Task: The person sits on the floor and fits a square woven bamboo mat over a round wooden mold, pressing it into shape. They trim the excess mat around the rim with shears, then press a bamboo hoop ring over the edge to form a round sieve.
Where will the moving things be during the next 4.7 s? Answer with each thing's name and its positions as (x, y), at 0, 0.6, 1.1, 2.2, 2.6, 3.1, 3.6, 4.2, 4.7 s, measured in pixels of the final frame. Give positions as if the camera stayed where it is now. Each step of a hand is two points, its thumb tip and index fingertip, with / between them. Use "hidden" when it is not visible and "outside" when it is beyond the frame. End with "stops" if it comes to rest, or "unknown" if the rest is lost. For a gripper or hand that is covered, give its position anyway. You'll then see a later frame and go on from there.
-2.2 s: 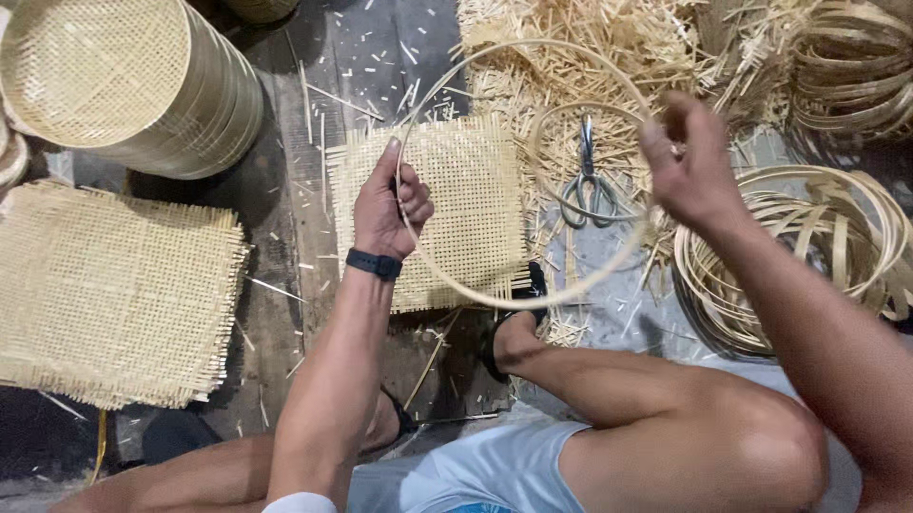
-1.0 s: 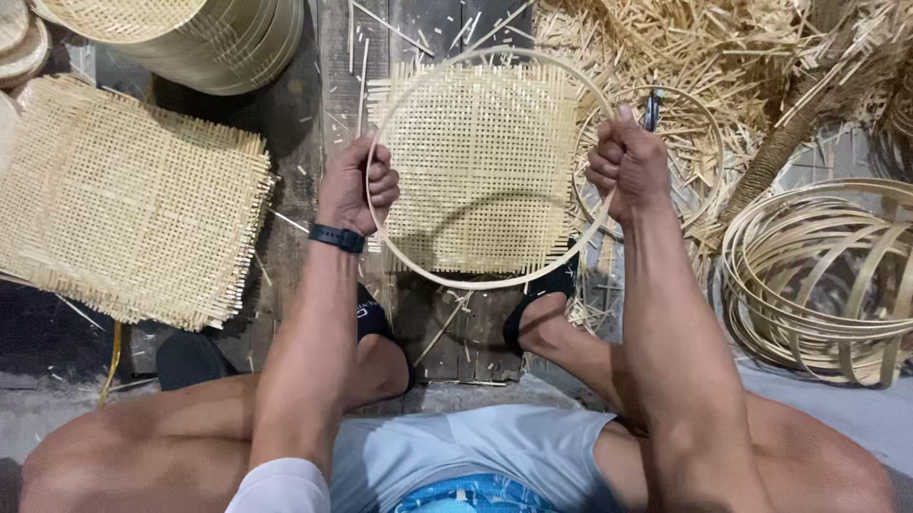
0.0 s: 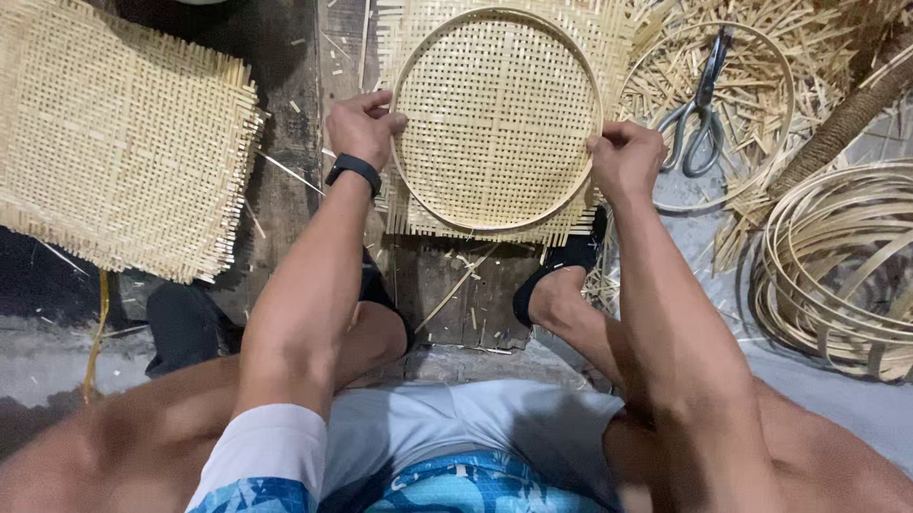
bamboo hoop ring: (495, 120) (496, 122) (500, 126) (487, 136) (494, 138) (495, 126) (495, 126) (492, 124) (481, 144)
woven bamboo mat: (496, 120) (496, 120) (501, 117) (491, 134) (495, 136) (496, 123) (496, 123) (491, 119) (483, 140)
round wooden mold: hidden hidden hidden hidden hidden hidden hidden (491, 125) (480, 143)
bamboo hoop ring: (702, 117) (702, 117) (702, 117) (702, 117) (702, 117) (702, 117) (702, 117) (702, 117) (716, 132)
left hand: (400, 123)/(385, 95) (407, 115)/(396, 108) (477, 40)/(462, 5) (504, 26)/(489, 46) (459, 25)/(445, 49) (382, 30)/(386, 50) (369, 72)/(379, 101) (357, 76)/(392, 82) (513, 126)/(441, 102)
right hand: (594, 139)/(600, 132) (587, 138)/(592, 131) (451, 224)/(474, 145) (579, 72)/(571, 101) (580, 60)/(562, 106) (665, 54)/(653, 87) (609, 157)/(610, 152) (621, 116)/(584, 126) (671, 208)/(667, 201)

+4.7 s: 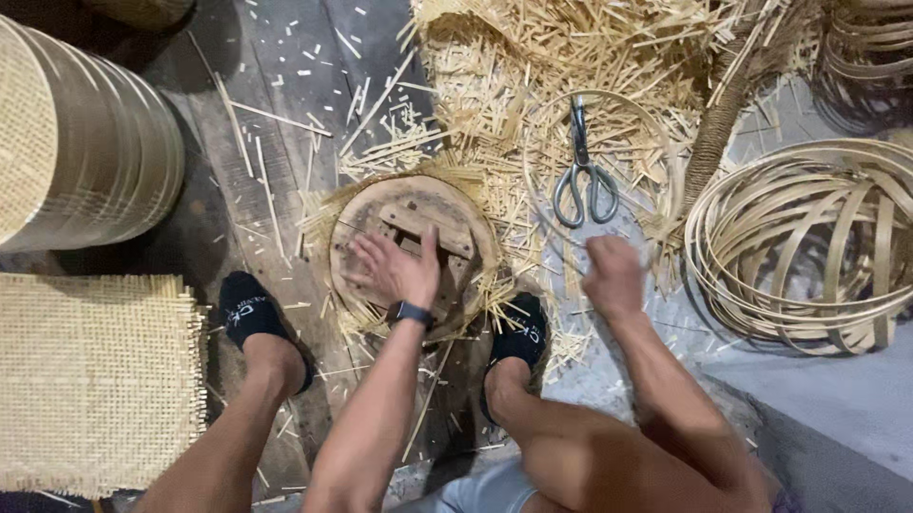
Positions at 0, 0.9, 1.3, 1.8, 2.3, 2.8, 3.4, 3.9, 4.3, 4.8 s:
metal shears: (582, 165) (579, 172) (569, 240) (510, 243) (502, 221) (513, 210) (512, 215) (504, 221) (493, 222) (506, 220)
bamboo hoop ring: (602, 185) (723, 204) stops
left hand: (433, 231)/(365, 231) (466, 287)/(429, 229) (460, 290)/(428, 236) (463, 234)/(397, 226) (476, 258)/(419, 222) (467, 295)/(438, 235) (452, 298)/(426, 243) (462, 265)/(398, 219) (462, 298)/(426, 226) (439, 316)/(436, 247)
right hand: (597, 256)/(591, 251) (564, 218)/(597, 198) (561, 281)/(586, 276) (517, 262)/(541, 250) (518, 238)/(546, 224) (526, 233)/(553, 216) (528, 225)/(538, 214) (509, 231)/(539, 207) (524, 229)/(547, 219) (516, 228)/(534, 220)

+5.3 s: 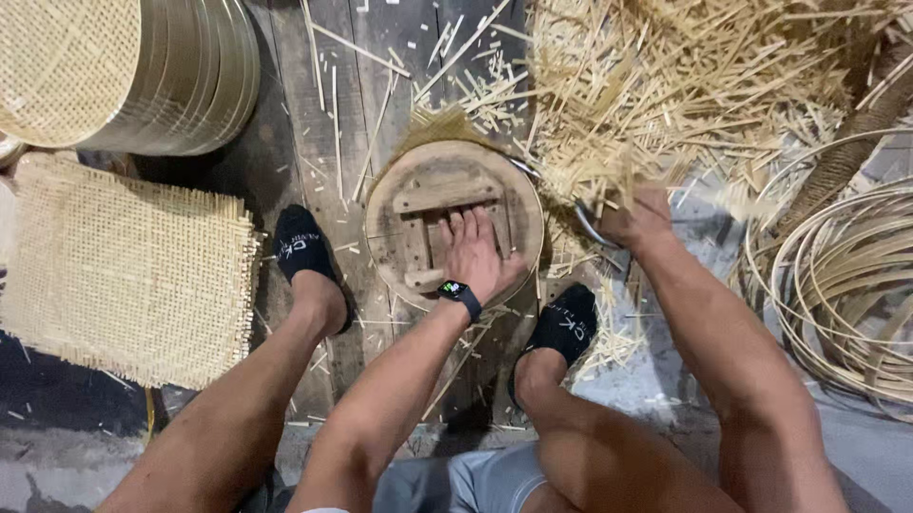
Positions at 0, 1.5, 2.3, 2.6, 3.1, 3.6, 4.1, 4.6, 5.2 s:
bamboo hoop ring: (455, 227) (478, 241) (465, 239) (461, 239) (457, 246) (454, 241) (462, 241) (476, 197) (468, 191)
round wooden mold: (455, 225) (478, 244) (465, 240) (461, 241) (456, 249) (451, 244) (459, 243) (475, 200) (471, 193)
metal shears: (573, 202) (613, 189) (577, 188) (653, 161) (650, 167) stops
left hand: (521, 256)/(475, 208) (470, 300)/(500, 274) (505, 288)/(493, 211) (496, 227)/(484, 197) (504, 170)/(490, 163) (407, 168)/(395, 182) (386, 218)/(377, 225) (420, 257)/(421, 262) (401, 221)/(405, 222)
right hand: (579, 206)/(601, 197) (603, 209)/(629, 182) (591, 205)/(606, 196) (639, 200)/(693, 177) (534, 245)/(537, 250) (588, 201)/(605, 184) (539, 266)/(551, 259) (554, 244)/(556, 244) (505, 225)/(520, 202)

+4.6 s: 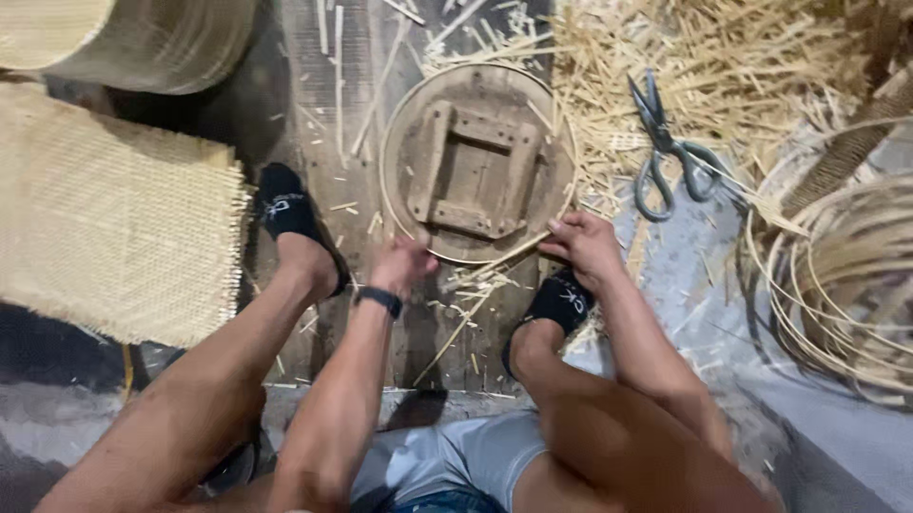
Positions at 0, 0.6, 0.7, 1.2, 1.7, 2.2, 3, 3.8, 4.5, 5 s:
bamboo hoop ring: (479, 164) (474, 157) (479, 149) (466, 130) (405, 135) (466, 154) outside outside stops
woven bamboo mat: hidden hidden (479, 149) (478, 134) (407, 138) (466, 155) outside outside stops
round wooden mold: (478, 167) (479, 158) (485, 153) (603, 251) (504, 179) (495, 178) (480, 175) stops
left hand: (417, 223)/(418, 229) (402, 184)/(406, 185) (410, 184)/(403, 176) (370, 134)/(374, 129) (272, 68)/(296, 86) (518, 229)/(508, 172) outside (271, 212)/(165, 169) (249, 238)/(212, 230) (228, 226)/(226, 228)
right hand: (556, 217)/(557, 218) (515, 193)/(530, 170) (516, 158)/(515, 152) (695, 223)/(626, 198) (574, 179)/(532, 159) (558, 258)/(555, 259) (574, 251)/(569, 255) (574, 248)/(569, 253) (578, 240)/(571, 243) (578, 239)/(570, 241)

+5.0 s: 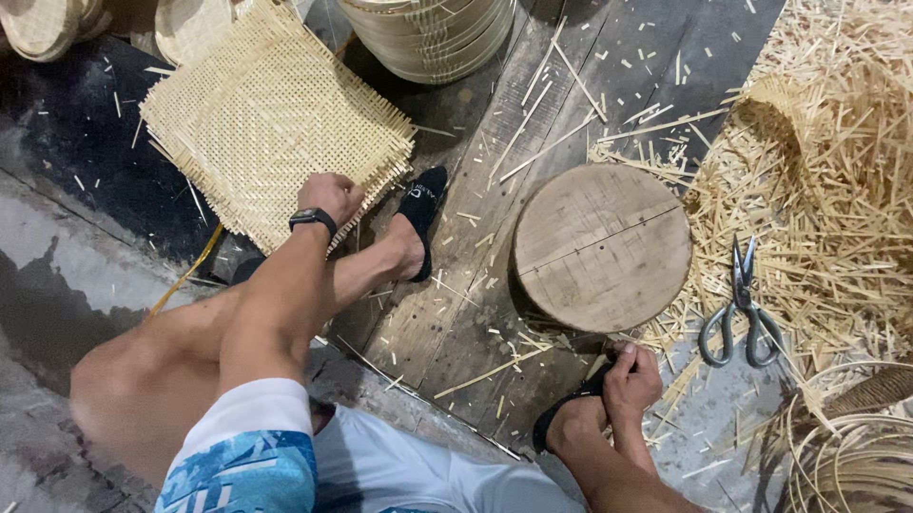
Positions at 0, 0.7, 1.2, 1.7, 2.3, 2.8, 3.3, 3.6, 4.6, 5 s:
bamboo hoop ring: (863, 449) (863, 449) (863, 449) (863, 449) (863, 449) (908, 465) (823, 342) (756, 244) (603, 225) (588, 239)
woven bamboo mat: (277, 128) (612, 247) (601, 244) (667, 290) (593, 239) (601, 243) stops
left hand: (354, 185)/(348, 185) (545, 340)/(570, 320) (507, 221)/(501, 206) (579, 338)/(590, 335) (496, 219)/(484, 202) (502, 182)/(474, 135) (670, 191)/(673, 197) (601, 135)/(621, 154) (506, 173)/(511, 184) (505, 214)/(499, 210)
right hand: (630, 346)/(621, 345) (684, 320)/(670, 309) (644, 307)/(678, 298) (572, 302)/(595, 273) (639, 316)/(677, 294) (799, 496)/(805, 499) outside (799, 402)/(830, 386) (696, 279)/(710, 266) (670, 285)/(687, 271)

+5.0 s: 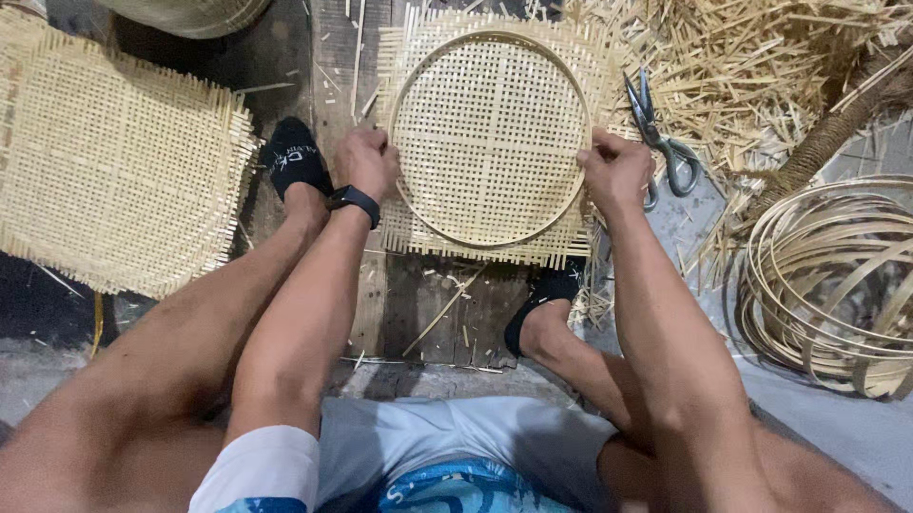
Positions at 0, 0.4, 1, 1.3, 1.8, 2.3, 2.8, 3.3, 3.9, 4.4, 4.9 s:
bamboo hoop ring: (489, 138) (490, 139) (491, 143) (498, 150) (496, 155) (483, 168) (480, 169) (488, 148) (481, 142) (492, 118) (486, 166)
woven bamboo mat: (489, 138) (489, 138) (489, 138) (498, 138) (496, 139) (485, 158) (482, 165) (489, 145) (482, 139) (491, 123) (487, 162)
left hand: (394, 149)/(386, 147) (394, 148)/(387, 137) (399, 149)/(395, 137) (441, 83)/(428, 50) (499, 45)/(501, 40) (492, 46)/(480, 69) (448, 56)/(427, 94) (424, 99)/(408, 68) (374, 108)/(367, 127) (348, 74)/(375, 78) (427, 135)/(389, 113)
right hand: (581, 152)/(592, 130) (582, 154)/(586, 142) (579, 153)/(582, 143) (494, 212)/(529, 149) (465, 197)/(474, 148) (563, 65)/(560, 79) (572, 91)/(569, 108) (433, 237)/(430, 198) (641, 145)/(649, 150) (627, 112)/(588, 114) (555, 149)/(583, 133)

